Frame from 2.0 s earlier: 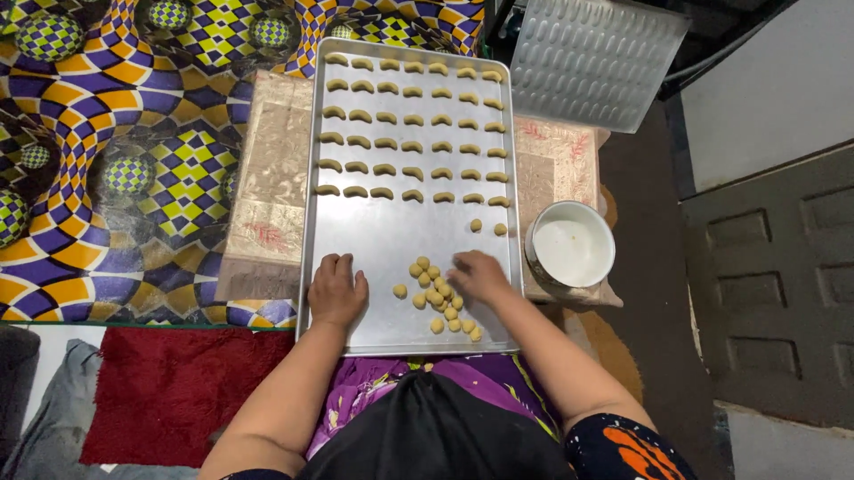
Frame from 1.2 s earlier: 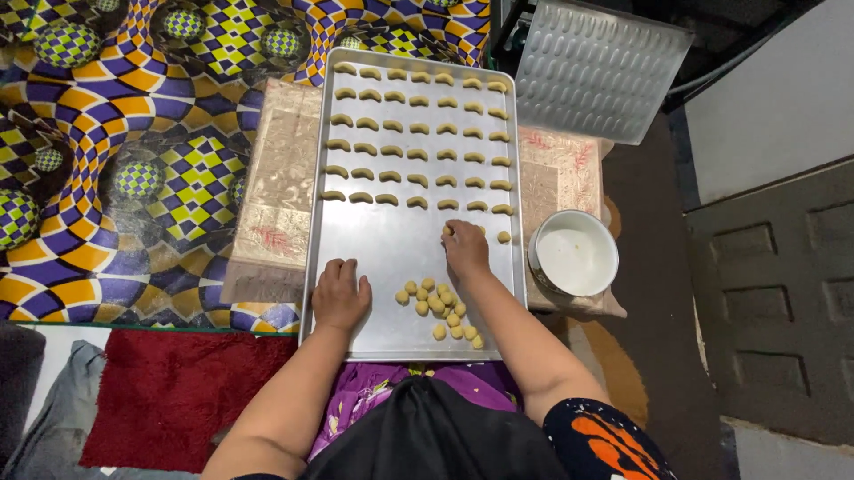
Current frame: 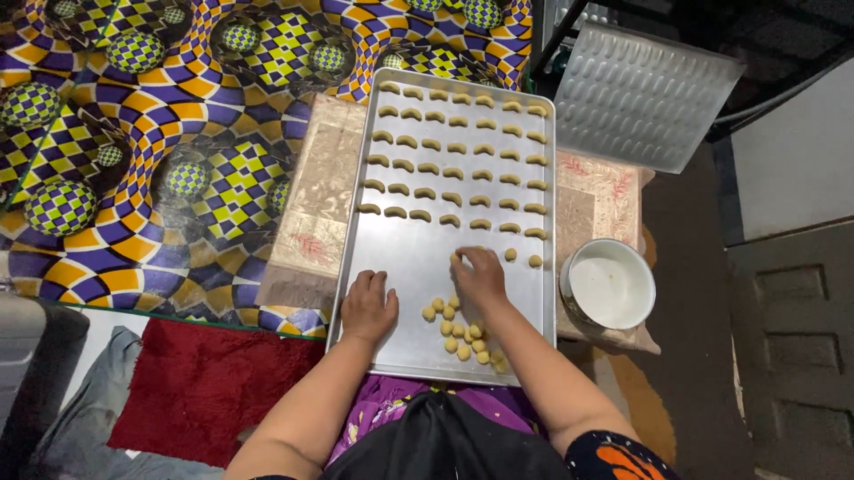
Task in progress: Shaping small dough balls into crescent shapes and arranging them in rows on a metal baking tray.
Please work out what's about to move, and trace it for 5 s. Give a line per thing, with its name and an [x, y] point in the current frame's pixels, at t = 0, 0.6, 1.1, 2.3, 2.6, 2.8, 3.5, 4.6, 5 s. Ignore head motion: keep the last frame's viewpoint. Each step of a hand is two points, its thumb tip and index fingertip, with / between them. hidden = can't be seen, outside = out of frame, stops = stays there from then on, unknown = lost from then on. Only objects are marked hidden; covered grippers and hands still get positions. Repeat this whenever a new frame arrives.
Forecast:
small dough ball: hidden [451, 303] [420, 243] hidden hidden [422, 246] stops
left hand: [391, 293]/[383, 277] [392, 292]/[384, 277] [394, 291]/[386, 276] [374, 253]/[373, 241] [375, 252]/[369, 244] [376, 253]/[371, 232] [377, 252]/[370, 244] [368, 250]/[364, 240] [368, 251]/[366, 245]
right hand: [455, 264]/[457, 254] [456, 311]/[449, 299] [420, 248]/[421, 248] [397, 256]/[399, 249] [392, 263]/[395, 247] [415, 262]/[417, 238] [445, 261]/[444, 258] [469, 266]/[477, 256] [444, 260]/[444, 248]

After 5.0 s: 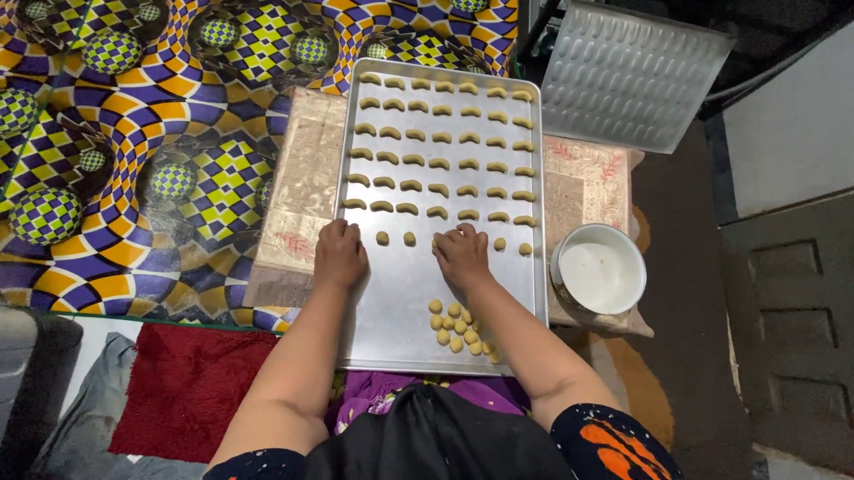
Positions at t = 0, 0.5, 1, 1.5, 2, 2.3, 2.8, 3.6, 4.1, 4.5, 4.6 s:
small dough ball: hidden hidden hidden hidden hidden hidden [439, 297] [438, 301] [466, 273] [475, 272] [476, 269]
left hand: [359, 244]/[357, 238] [375, 255]/[373, 219] [387, 265]/[392, 238] [398, 290]/[396, 266] [400, 288]/[391, 270] [400, 286]/[391, 269] [420, 307]/[416, 276] [440, 307]/[442, 294] [466, 277]/[463, 268] [474, 275]/[471, 266] [474, 276]/[471, 264]
right hand: [435, 249]/[435, 238] [416, 253]/[425, 231] [422, 255]/[426, 228] [486, 273]/[487, 261] [473, 252]/[488, 221] [498, 248]/[500, 235] [463, 330]/[477, 300] [497, 280]/[501, 266] [465, 315]/[466, 302] [528, 277]/[528, 275] [527, 276]/[529, 269]

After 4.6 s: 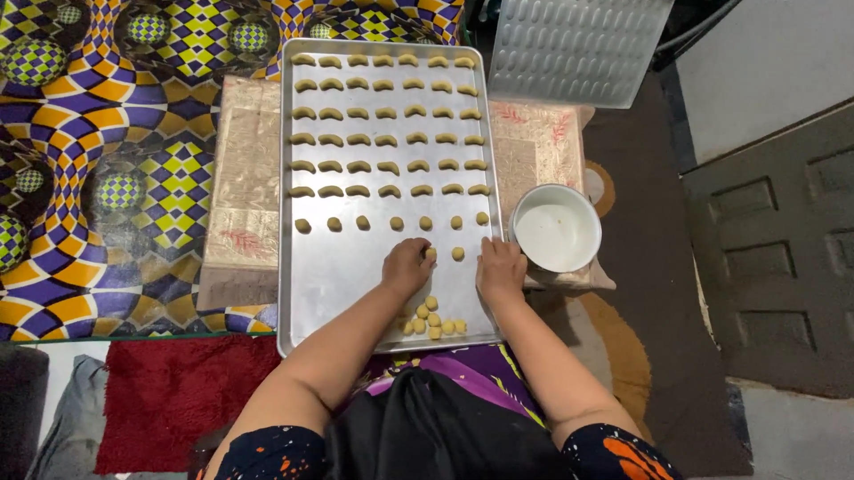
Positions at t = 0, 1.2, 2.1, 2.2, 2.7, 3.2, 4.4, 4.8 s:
small dough ball: hidden [378, 284] [360, 262] stops
small dough ball: hidden hidden [406, 324] [399, 320] [337, 265] [329, 262] stops
small dough ball: hidden hidden hidden [389, 329] [352, 298] [313, 267] [300, 261] [300, 261]
left hand: [430, 260]/[426, 248] [383, 294]/[383, 277] [385, 343]/[392, 331] [382, 340]/[387, 331] [309, 276]/[306, 270] [315, 273]/[305, 266] [407, 341]/[405, 319] [388, 313]/[388, 306]
right hand: [482, 254]/[483, 246] [409, 278]/[408, 261] [407, 324]/[409, 316] [403, 320]/[403, 311] [344, 273]/[340, 261] [393, 312]/[391, 286] [400, 293]/[399, 282] [424, 288]/[424, 273]

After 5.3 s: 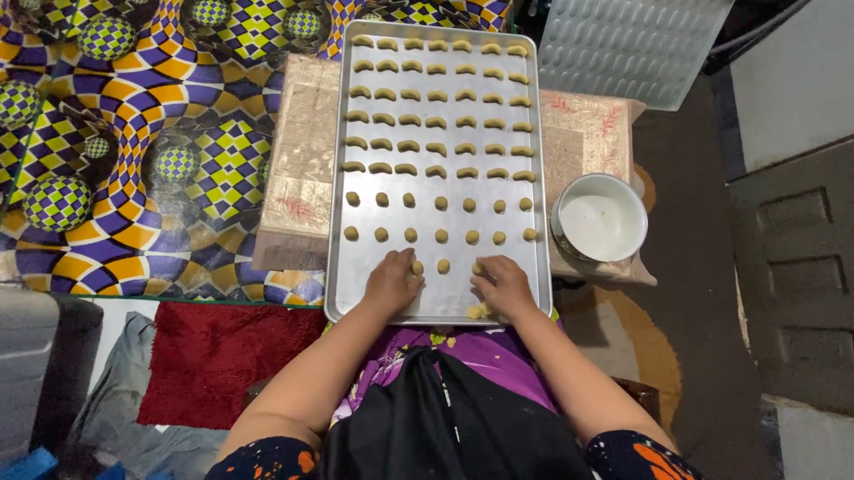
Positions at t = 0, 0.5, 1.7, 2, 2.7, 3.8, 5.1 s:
small dough ball: hidden hidden [464, 308] [384, 271] [376, 256] hidden hidden
left hand: [420, 278]/[412, 253] [411, 265]/[407, 251] [464, 313]/[459, 305] [384, 279]/[383, 267] [379, 273]/[371, 245] [401, 278]/[406, 245] [399, 275]/[404, 257]
right hand: [473, 279]/[478, 263] [473, 279]/[482, 265] [501, 274]/[499, 259] [498, 278]/[500, 255] [517, 273]/[515, 264] [462, 279]/[453, 256] [461, 275]/[455, 262]

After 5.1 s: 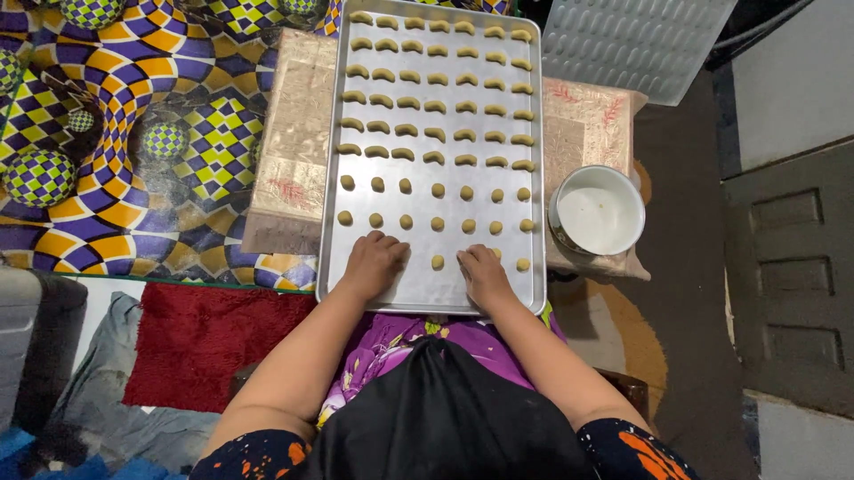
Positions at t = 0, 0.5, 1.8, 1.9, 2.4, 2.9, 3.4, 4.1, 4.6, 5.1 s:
small dough ball: [523, 264] [523, 264] [523, 264] [523, 264] [523, 264] hidden hidden [510, 275] stops
left hand: [398, 267]/[404, 248] [375, 259]/[379, 246] [385, 273]/[384, 240] [396, 279]/[394, 245] [426, 278]/[434, 258] [420, 280]/[424, 240] [379, 252]/[367, 225] [360, 244]/[358, 234] [370, 264]/[370, 245] [373, 266]/[371, 250]
right hand: [462, 268]/[456, 256] [434, 269]/[432, 255] [447, 279]/[448, 248] [458, 284]/[460, 256] [461, 276]/[460, 263] [479, 277]/[483, 250] [487, 270]/[486, 266] [506, 272]/[505, 259] [492, 280]/[494, 257] [484, 278]/[486, 256]

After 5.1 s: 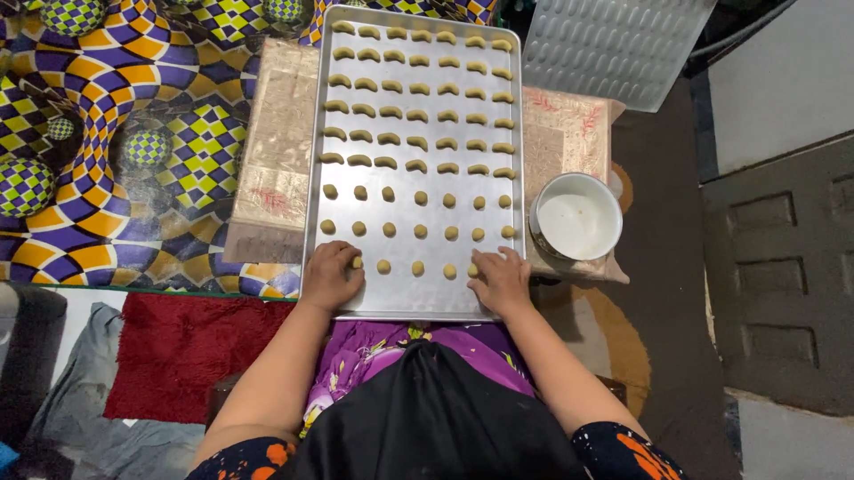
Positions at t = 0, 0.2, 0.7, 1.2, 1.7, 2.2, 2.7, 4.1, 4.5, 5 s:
left hand: [360, 272]/[358, 256] [361, 272]/[357, 256] [361, 271]/[356, 257] [335, 245]/[334, 229] [331, 243]/[324, 224] [334, 240]/[327, 225] [336, 242]/[326, 226] [333, 242]/[321, 215] stops
right hand: [472, 281]/[473, 260] [487, 282]/[489, 262] [490, 282]/[491, 263] [455, 274]/[457, 253] [400, 258]/[399, 242] [357, 243]/[354, 224] [370, 244]/[372, 219] [398, 236]/[399, 217] [422, 244]/[423, 231] [446, 247]/[447, 229]

